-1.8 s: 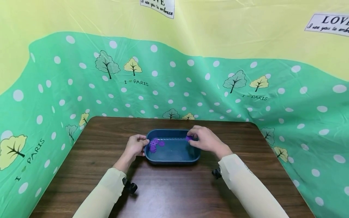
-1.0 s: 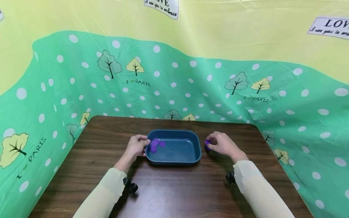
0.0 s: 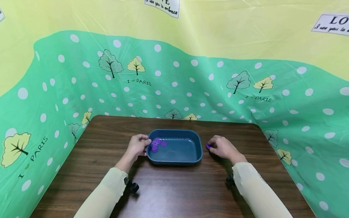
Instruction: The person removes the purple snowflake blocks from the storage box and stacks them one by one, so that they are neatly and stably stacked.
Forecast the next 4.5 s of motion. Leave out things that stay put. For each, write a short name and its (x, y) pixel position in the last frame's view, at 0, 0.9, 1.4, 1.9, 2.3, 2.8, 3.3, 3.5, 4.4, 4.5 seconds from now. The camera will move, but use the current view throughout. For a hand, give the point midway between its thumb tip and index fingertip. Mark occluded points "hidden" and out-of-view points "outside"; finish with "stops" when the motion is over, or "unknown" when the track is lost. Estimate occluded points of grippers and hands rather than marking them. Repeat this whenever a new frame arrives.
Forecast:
right hand: (215, 148) (212, 138) (196, 133) (180, 138) (173, 143) (169, 147) stops

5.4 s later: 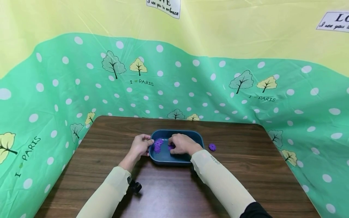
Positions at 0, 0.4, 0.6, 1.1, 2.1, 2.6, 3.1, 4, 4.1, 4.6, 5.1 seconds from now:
purple snowflake block: (171, 147) (171, 147) (172, 147) (178, 145) (200, 140) (211, 143) (211, 146) stops
right hand: (174, 150) (174, 150) (175, 149) (180, 147) (204, 142) (215, 145) (217, 148) (216, 144) (215, 141) (197, 137) (178, 144)

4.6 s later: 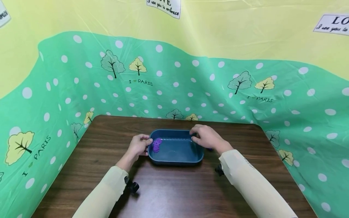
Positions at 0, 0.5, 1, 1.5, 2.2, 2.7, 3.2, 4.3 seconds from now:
purple snowflake block: hidden (156, 145) (156, 145) (156, 146) (157, 146) (160, 146) (167, 144) (193, 142)
right hand: (196, 137) (176, 144) (163, 150) (159, 149) (161, 149) (163, 146) (171, 145) (198, 144)

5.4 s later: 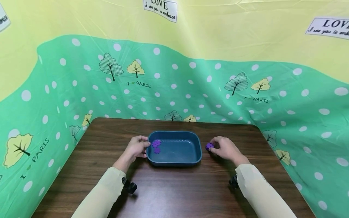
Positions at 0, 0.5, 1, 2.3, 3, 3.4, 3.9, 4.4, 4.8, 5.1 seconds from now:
purple snowflake block: (157, 151) (157, 151) (157, 151) (157, 151) (157, 151) (157, 151) (157, 150) (158, 149) (160, 147) (166, 145)
right hand: (216, 147) (215, 148) (214, 145) (177, 141) (162, 149) (161, 152) (161, 152) (162, 151) (164, 148) (169, 147)

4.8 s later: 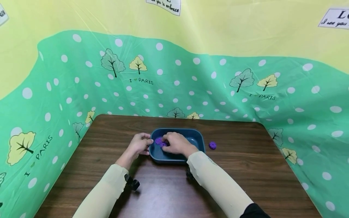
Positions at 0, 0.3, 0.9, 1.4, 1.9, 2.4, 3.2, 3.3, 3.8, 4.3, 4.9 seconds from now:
purple snowflake block: (163, 145) (169, 143) (184, 140) (197, 139) (208, 139) (213, 144) stops
right hand: (167, 145) (172, 144) (189, 142) (202, 141) (213, 141) (220, 145) (218, 144) (217, 142) (204, 135) (189, 136) (175, 140)

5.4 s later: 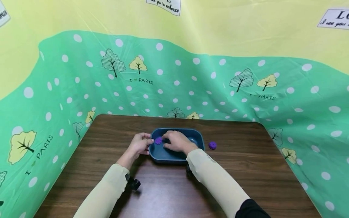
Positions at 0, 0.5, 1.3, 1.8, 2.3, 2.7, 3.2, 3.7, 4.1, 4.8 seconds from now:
purple snowflake block: (159, 140) (159, 141) (162, 144) (164, 143) (169, 143) (179, 140) (190, 138) (202, 138) (211, 143) (213, 145)
right hand: (167, 143) (163, 144) (166, 146) (167, 146) (174, 143) (183, 141) (195, 140) (208, 140) (219, 144) (220, 147)

